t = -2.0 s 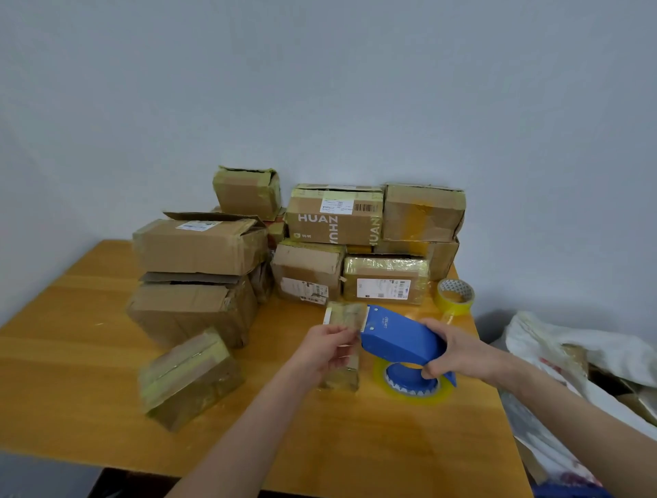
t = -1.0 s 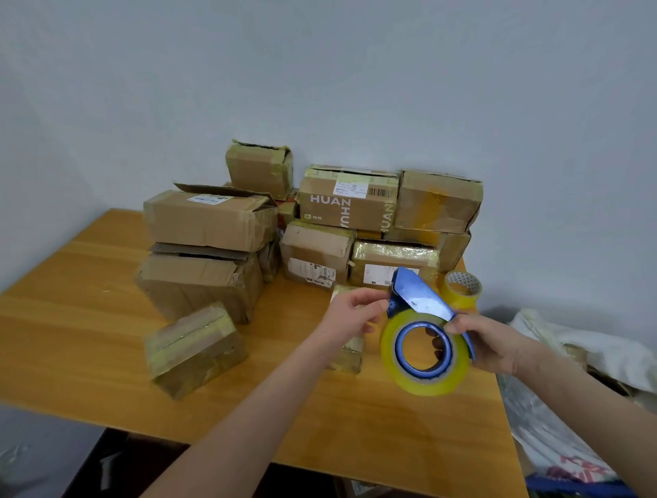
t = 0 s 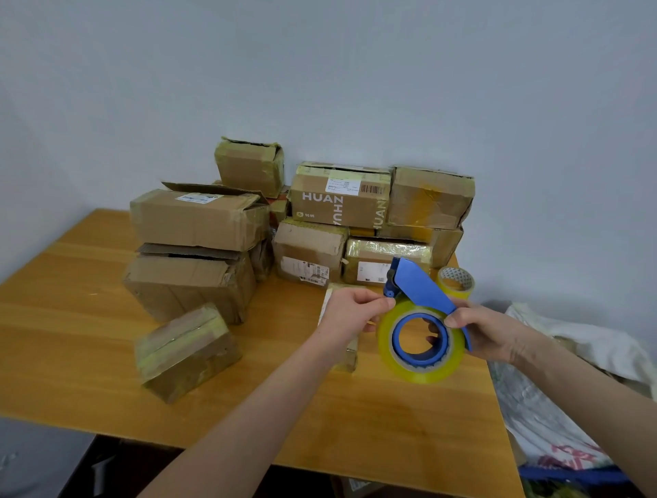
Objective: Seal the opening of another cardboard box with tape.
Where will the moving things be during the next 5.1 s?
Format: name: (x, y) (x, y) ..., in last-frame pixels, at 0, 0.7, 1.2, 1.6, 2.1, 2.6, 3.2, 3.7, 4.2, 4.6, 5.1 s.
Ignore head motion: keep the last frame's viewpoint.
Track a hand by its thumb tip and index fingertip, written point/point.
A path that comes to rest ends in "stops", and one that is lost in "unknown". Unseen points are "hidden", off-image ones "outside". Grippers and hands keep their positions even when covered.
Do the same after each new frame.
blue tape dispenser with tape roll: (421, 323) (415, 325) (410, 330) (409, 333) (410, 335) (407, 335) (400, 333) (408, 329) (394, 330) (413, 334) (403, 335)
left hand: (395, 300)/(392, 304) (391, 301)/(385, 298) (365, 302)/(368, 302) (371, 305)/(365, 289) (359, 307)/(365, 309) (363, 309)/(339, 278) (350, 314)/(350, 317) (330, 304)/(318, 304) (335, 307)/(340, 309) (354, 311)/(355, 317) (353, 315)/(354, 308)
right hand: (443, 328)/(410, 305) (430, 334)/(405, 307) (419, 340)/(402, 313) (416, 340)/(403, 318) (420, 346)/(401, 320) (418, 350)/(401, 320) (411, 354)/(394, 313) (421, 348)/(400, 312) (403, 351)/(385, 312) (428, 358)/(400, 310) (416, 355)/(391, 311)

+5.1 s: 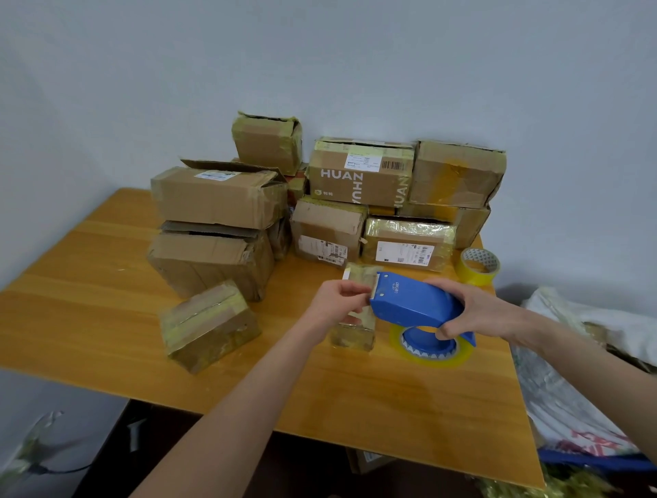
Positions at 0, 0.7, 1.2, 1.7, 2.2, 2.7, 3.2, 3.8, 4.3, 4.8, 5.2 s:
blue tape dispenser with tape roll: (423, 316) (416, 316) (419, 322) (413, 328) (427, 332) (416, 339) (413, 339) (424, 339) (427, 347) (433, 351) (447, 336)
left hand: (372, 295)/(373, 287) (342, 293)/(344, 296) (321, 296)/(324, 300) (317, 304)/(321, 307) (302, 300)/(307, 302) (318, 314)/(317, 313) (350, 322)/(337, 296) (350, 345)/(369, 308) (353, 345)/(371, 306) (351, 345)/(372, 307) (356, 348)/(371, 307)
right hand: (436, 337)/(411, 292) (430, 336)/(407, 287) (425, 342)/(411, 294) (419, 347)/(405, 299) (433, 348)/(415, 303) (420, 355)/(410, 316) (418, 359)/(407, 318) (432, 359)/(419, 318) (429, 360)/(422, 332) (412, 351)/(416, 333) (455, 321)/(448, 331)

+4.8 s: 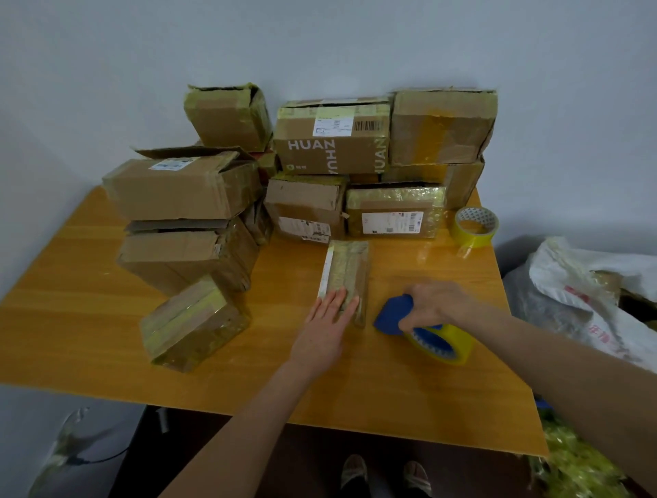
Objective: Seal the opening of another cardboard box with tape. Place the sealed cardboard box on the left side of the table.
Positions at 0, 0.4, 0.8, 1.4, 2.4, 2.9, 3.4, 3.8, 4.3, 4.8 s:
blue tape dispenser with tape roll: (426, 327) (439, 309) (443, 326) (456, 325) stops
small taped cardboard box with white side label: (344, 282) (344, 284) (344, 283) (344, 280) (345, 280) (338, 288) (286, 323) (250, 321) (95, 307) (31, 243)
small taped cardboard box: (194, 322) (194, 322) (194, 322) (194, 322) (194, 322) (194, 322) (216, 326) (195, 342) outside outside
left hand: (339, 330)/(355, 290) (344, 332)/(356, 289) (345, 331)/(355, 289) (332, 302)/(315, 281) (336, 315)/(322, 278) (282, 289)/(276, 281) (178, 329)/(171, 337) (162, 366)/(176, 367) outside outside
right hand: (402, 331)/(408, 310) (446, 295)/(441, 304) (459, 308)/(467, 337) (336, 305)/(362, 279) (351, 314)/(357, 293) (334, 301)/(350, 290) (276, 338)/(300, 331) (247, 338)/(271, 320) (91, 338)/(124, 306) (9, 258)/(56, 254)

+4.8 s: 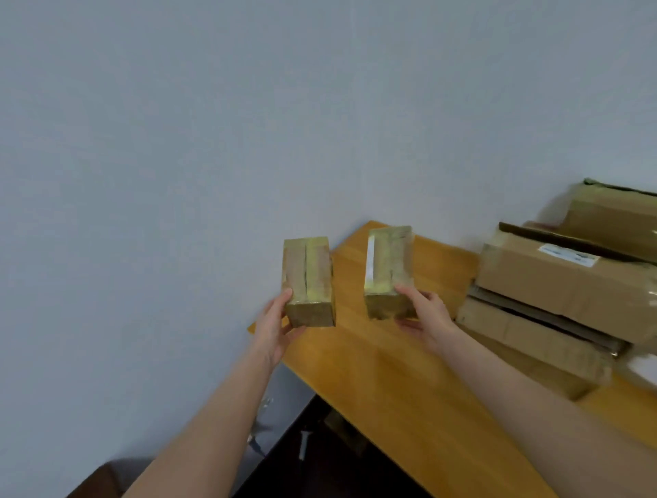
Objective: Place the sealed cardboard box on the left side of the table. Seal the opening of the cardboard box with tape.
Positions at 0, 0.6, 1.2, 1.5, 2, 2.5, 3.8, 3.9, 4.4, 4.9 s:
small taped cardboard box with white side label: (389, 272) (393, 226) (387, 235) stops
small taped cardboard box: (308, 281) (344, 219) (362, 225) stops
wide cardboard box with barcode label across its flaps: (570, 280) (570, 280) (570, 280) (570, 280) (570, 280) (570, 280) outside outside outside outside
left hand: (291, 291)/(295, 294) (330, 219)/(330, 222) (349, 214)/(350, 217) (356, 214)/(354, 204) (456, 204)/(462, 189) (609, 247)/(617, 221) outside outside outside/(656, 432) outside
right hand: (394, 286)/(409, 292) (392, 227)/(405, 241) (388, 230)/(392, 246) (391, 231)/(411, 238) (458, 204)/(467, 188) outside outside outside outside outside

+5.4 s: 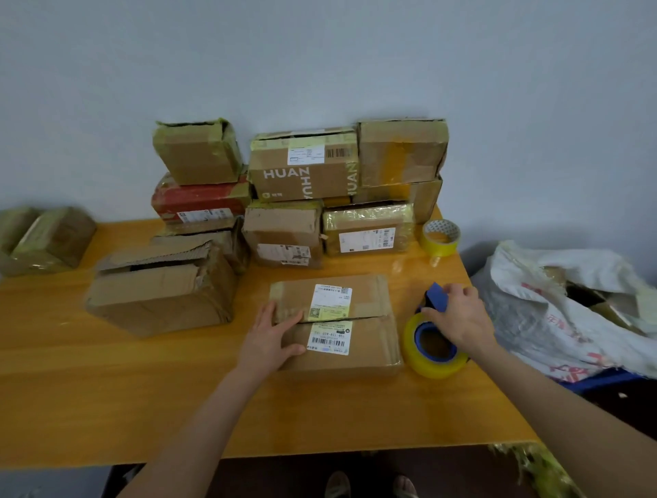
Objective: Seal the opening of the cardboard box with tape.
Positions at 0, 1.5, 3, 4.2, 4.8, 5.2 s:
blue tape dispenser with tape roll: (434, 335) (350, 297) (363, 305) (365, 308) (364, 311) (388, 310)
wide cardboard box with barcode label across its flaps: (334, 323) (350, 342) (350, 342) (339, 334) (332, 335) (333, 332)
left hand: (304, 346)/(300, 307) (300, 280)/(306, 296) (282, 329)/(264, 316) (323, 354)/(299, 305) (322, 338)/(311, 308) (332, 343)/(315, 305)
right hand: (419, 307)/(445, 291) (351, 317)/(347, 276) (359, 319)/(353, 279) (356, 319)/(358, 281) (356, 319)/(354, 287) (374, 316)/(376, 288)

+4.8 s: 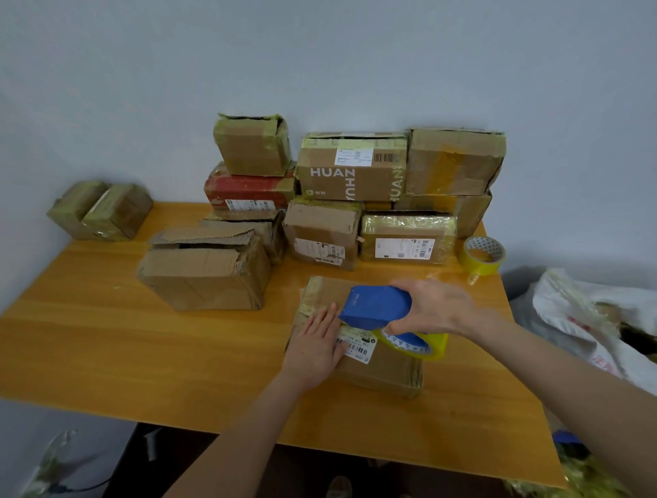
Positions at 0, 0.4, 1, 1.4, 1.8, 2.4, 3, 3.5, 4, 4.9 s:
blue tape dispenser with tape roll: (392, 318) (417, 322) (416, 321) (446, 335) (437, 336) (455, 346) (465, 347) (460, 351) (474, 359) (456, 308)
wide cardboard box with barcode label across its flaps: (357, 337) (359, 335) (356, 335) (358, 333) (350, 334) (352, 332) (357, 329) (357, 327) (356, 328) (349, 313)
left hand: (346, 339)/(339, 307) (356, 345)/(343, 305) (358, 344)/(351, 310) (360, 339)/(351, 306) (374, 350)/(368, 314) (381, 349)/(369, 312) (399, 356)/(393, 319) (399, 356)/(393, 318) (399, 356)/(394, 319) (372, 362)/(369, 321)
right hand: (384, 325)/(385, 293) (403, 325)/(407, 297) (405, 329)/(402, 292) (441, 346)/(433, 312) (430, 349)/(424, 307) (460, 361)/(446, 319) (472, 363)/(457, 323) (465, 366)/(450, 333) (461, 359)/(459, 344) (448, 312)/(455, 289)

